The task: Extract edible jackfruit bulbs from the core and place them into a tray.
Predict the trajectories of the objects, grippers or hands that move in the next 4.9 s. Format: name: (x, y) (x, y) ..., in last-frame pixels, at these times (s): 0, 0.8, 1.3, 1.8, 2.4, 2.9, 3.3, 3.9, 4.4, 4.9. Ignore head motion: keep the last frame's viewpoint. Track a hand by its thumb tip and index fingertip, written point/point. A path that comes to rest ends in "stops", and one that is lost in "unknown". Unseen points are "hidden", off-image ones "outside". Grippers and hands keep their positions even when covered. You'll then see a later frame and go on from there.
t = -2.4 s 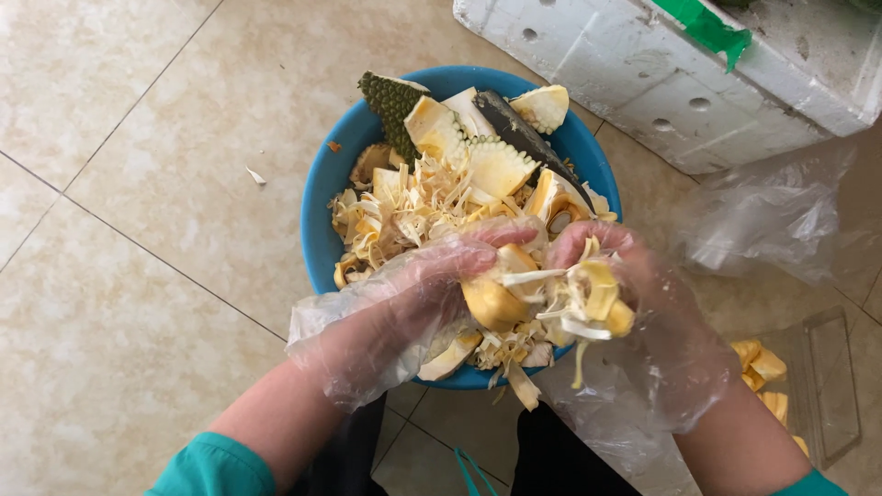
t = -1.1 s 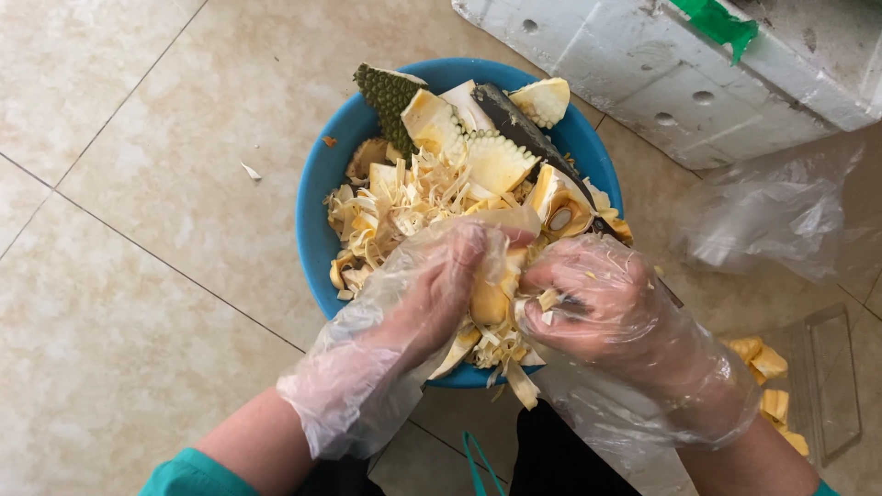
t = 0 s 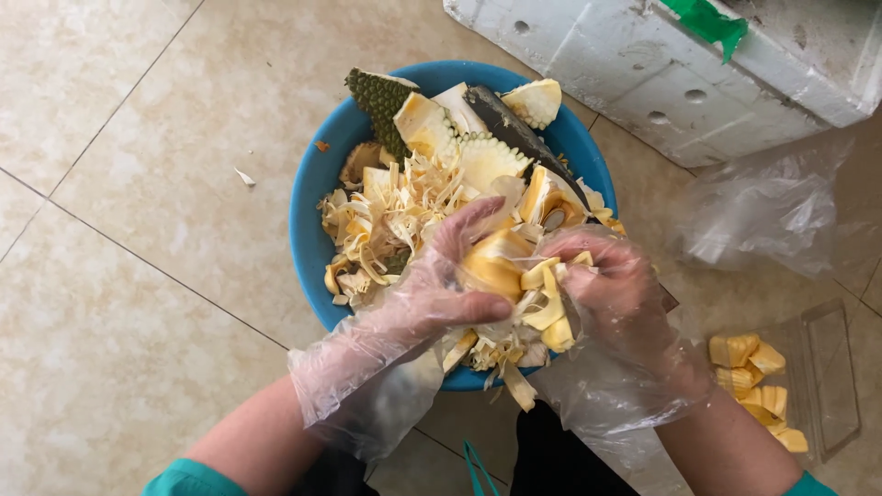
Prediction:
ridged yellow jackfruit bulb: (495, 266) (492, 264) (497, 268) (500, 283) (498, 290) (503, 303) (505, 289) hidden hidden hidden
bunch of pale jackfruit fibers: (553, 303) (549, 284) (550, 287) (557, 294) (551, 293) (604, 238) (560, 296) (550, 295) stops
left hand: (516, 329)/(496, 201) (462, 280)/(488, 216) (476, 291)/(506, 218) (478, 294)/(516, 237) (484, 299)/(511, 254) (492, 338)/(542, 232) (496, 332)/(509, 190) (499, 331)/(564, 240) (495, 334)/(562, 236) (500, 338)/(556, 227)
right hand: (559, 279)/(539, 262) (541, 270)/(546, 255) (534, 274)/(538, 264) (553, 278)/(543, 294) (540, 278)/(537, 281) (619, 222)/(610, 230) (551, 287)/(547, 281) (541, 290)/(535, 278) (542, 290)/(536, 281) (549, 286)/(548, 292)

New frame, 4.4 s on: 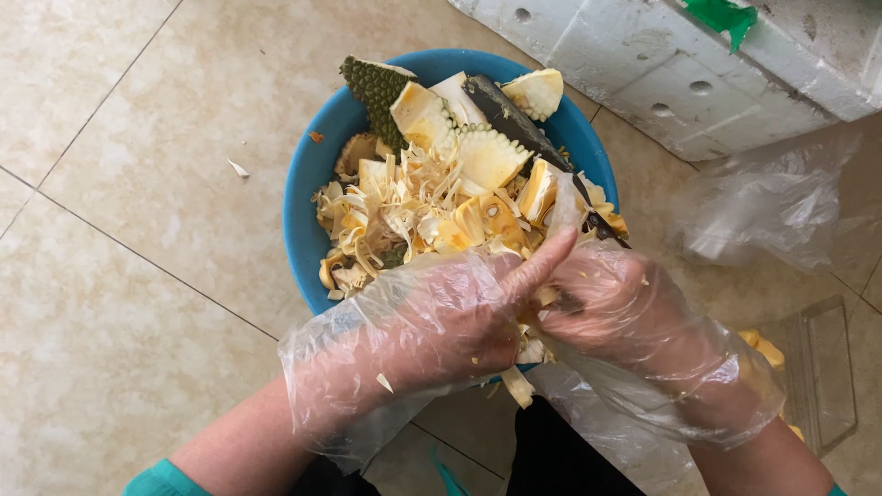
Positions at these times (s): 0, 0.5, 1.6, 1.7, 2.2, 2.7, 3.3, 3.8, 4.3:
ridged yellow jackfruit bulb: hidden hidden (426, 202) (431, 203) (489, 202) (455, 212) (501, 236) (499, 221) (513, 242)
bunch of pale jackfruit fibers: (547, 296) (546, 295) (549, 265) (526, 264) (584, 353) (637, 289) (564, 223) (594, 223) (560, 213)
left hand: (496, 334)/(567, 235) (502, 339)/(561, 225) (398, 222)/(414, 139) (405, 223)/(420, 137) (486, 229)/(435, 153) (424, 204)/(450, 169) (452, 201)/(537, 230) (456, 210)/(532, 234) (486, 245)/(534, 251)
right hand: (545, 289)/(539, 280) (553, 285)/(551, 292) (567, 247)/(556, 240) (532, 253)/(529, 244) (590, 332)/(591, 309) (630, 322)/(633, 214) (548, 257)/(542, 164) (591, 236)/(589, 188) (550, 238)/(562, 245)

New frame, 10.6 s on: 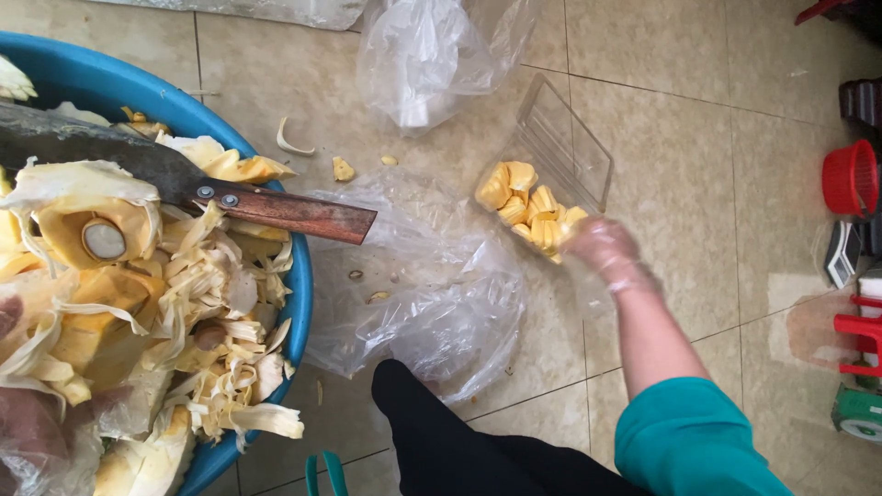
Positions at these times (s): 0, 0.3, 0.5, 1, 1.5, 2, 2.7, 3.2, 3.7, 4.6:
jackfruit bulb with seed and white fibers: (94, 220) (94, 220) (94, 220) (94, 220) (94, 220) (94, 220) (94, 220) (94, 220) (63, 178) outside
flat yellow jackfruit chunk: (99, 310) (99, 310) (99, 310) (99, 310) (99, 310) outside outside stops
bunch of pale jackfruit fibers: hidden (610, 142) (531, 118) (42, 158) (12, 226) outside outside (69, 185) hidden hidden
right hand: (564, 243)/(579, 236) (601, 166)/(608, 156) (533, 113)/(534, 36) (94, 247)/outside (33, 247)/outside outside outside (88, 268)/(60, 141) (116, 204)/(89, 168) outside

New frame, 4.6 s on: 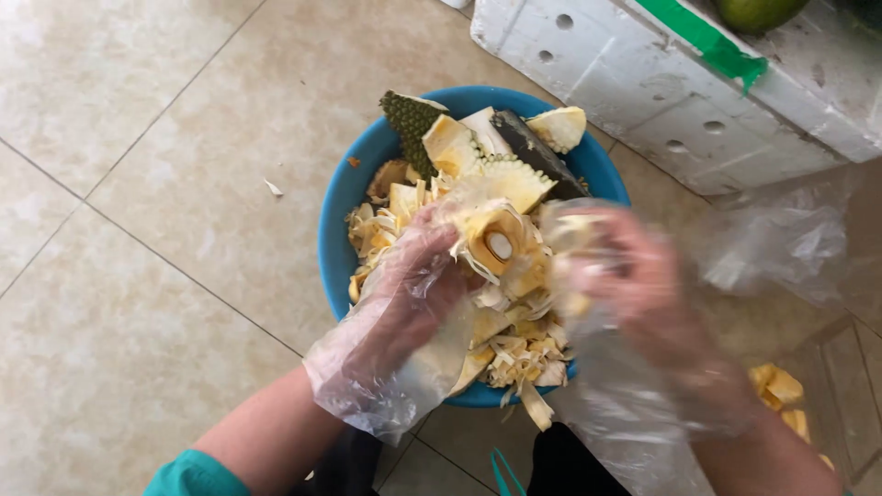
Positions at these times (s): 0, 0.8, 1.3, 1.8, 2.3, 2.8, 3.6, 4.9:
jackfruit bulb with seed and white fibers: (492, 240) (486, 234) (482, 240) (447, 261) (486, 254) (491, 280) (494, 304) (460, 272)
left hand: (454, 232)/(466, 202) (471, 236)/(468, 204) (467, 242)/(455, 201) (420, 233)/(458, 218) (434, 239)/(475, 208) (446, 250)/(474, 241) (477, 264)/(482, 249) (434, 254)/(471, 185)
right hand: (566, 261)/(560, 217) (531, 262)/(524, 210) (521, 259)/(522, 249) (547, 263)/(545, 230) (543, 257)/(539, 252) (572, 244)/(570, 211) (541, 283)/(534, 281) (519, 294)/(524, 288)

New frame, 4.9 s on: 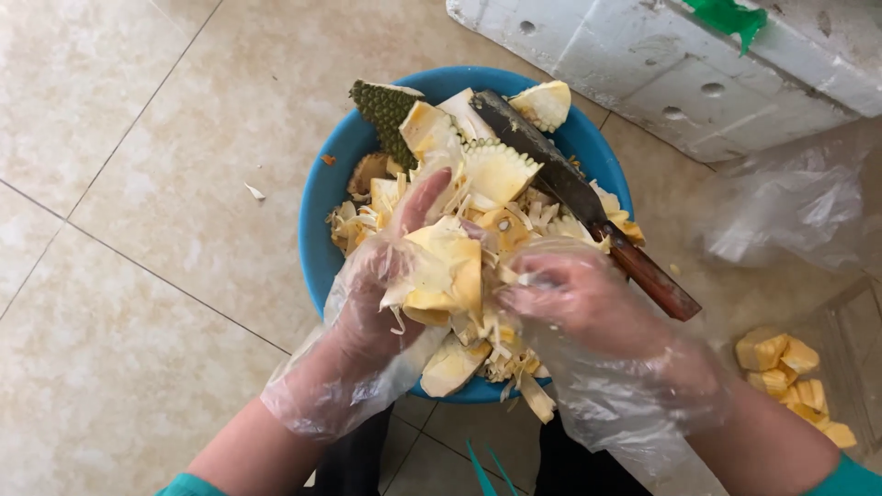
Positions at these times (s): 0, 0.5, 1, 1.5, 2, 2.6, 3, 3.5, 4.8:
jackfruit bulb with seed and white fibers: (441, 273) (463, 285) (432, 260) (458, 270) (458, 270) (427, 243) (467, 237) (484, 261) (487, 265)
left hand: (404, 260)/(448, 177) (447, 279)/(470, 179) (395, 228)/(422, 169) (429, 260)/(450, 178) (420, 253)/(445, 189) (418, 202)/(438, 171) (430, 199)/(472, 184) (424, 239)/(498, 183) (463, 280)/(483, 269)
right hand: (508, 289)/(515, 281) (488, 307)/(430, 273) (507, 292)/(476, 270) (511, 279)/(527, 274) (485, 262)/(481, 249) (513, 237)/(518, 221) (577, 225)/(548, 210) (517, 246)/(531, 251) (514, 298)/(525, 264)

